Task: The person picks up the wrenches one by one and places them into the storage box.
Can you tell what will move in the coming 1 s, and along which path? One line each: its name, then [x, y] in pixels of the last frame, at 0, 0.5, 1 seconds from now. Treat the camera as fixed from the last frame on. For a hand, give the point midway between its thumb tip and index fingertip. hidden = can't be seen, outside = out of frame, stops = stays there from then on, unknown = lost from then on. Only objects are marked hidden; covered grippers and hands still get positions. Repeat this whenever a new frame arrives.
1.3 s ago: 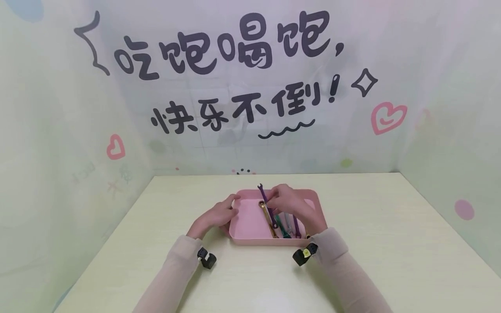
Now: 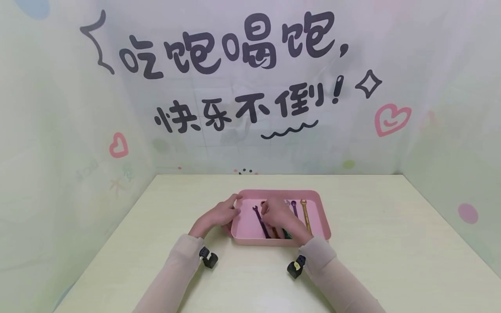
right hand: [254, 215] [260, 203] unknown

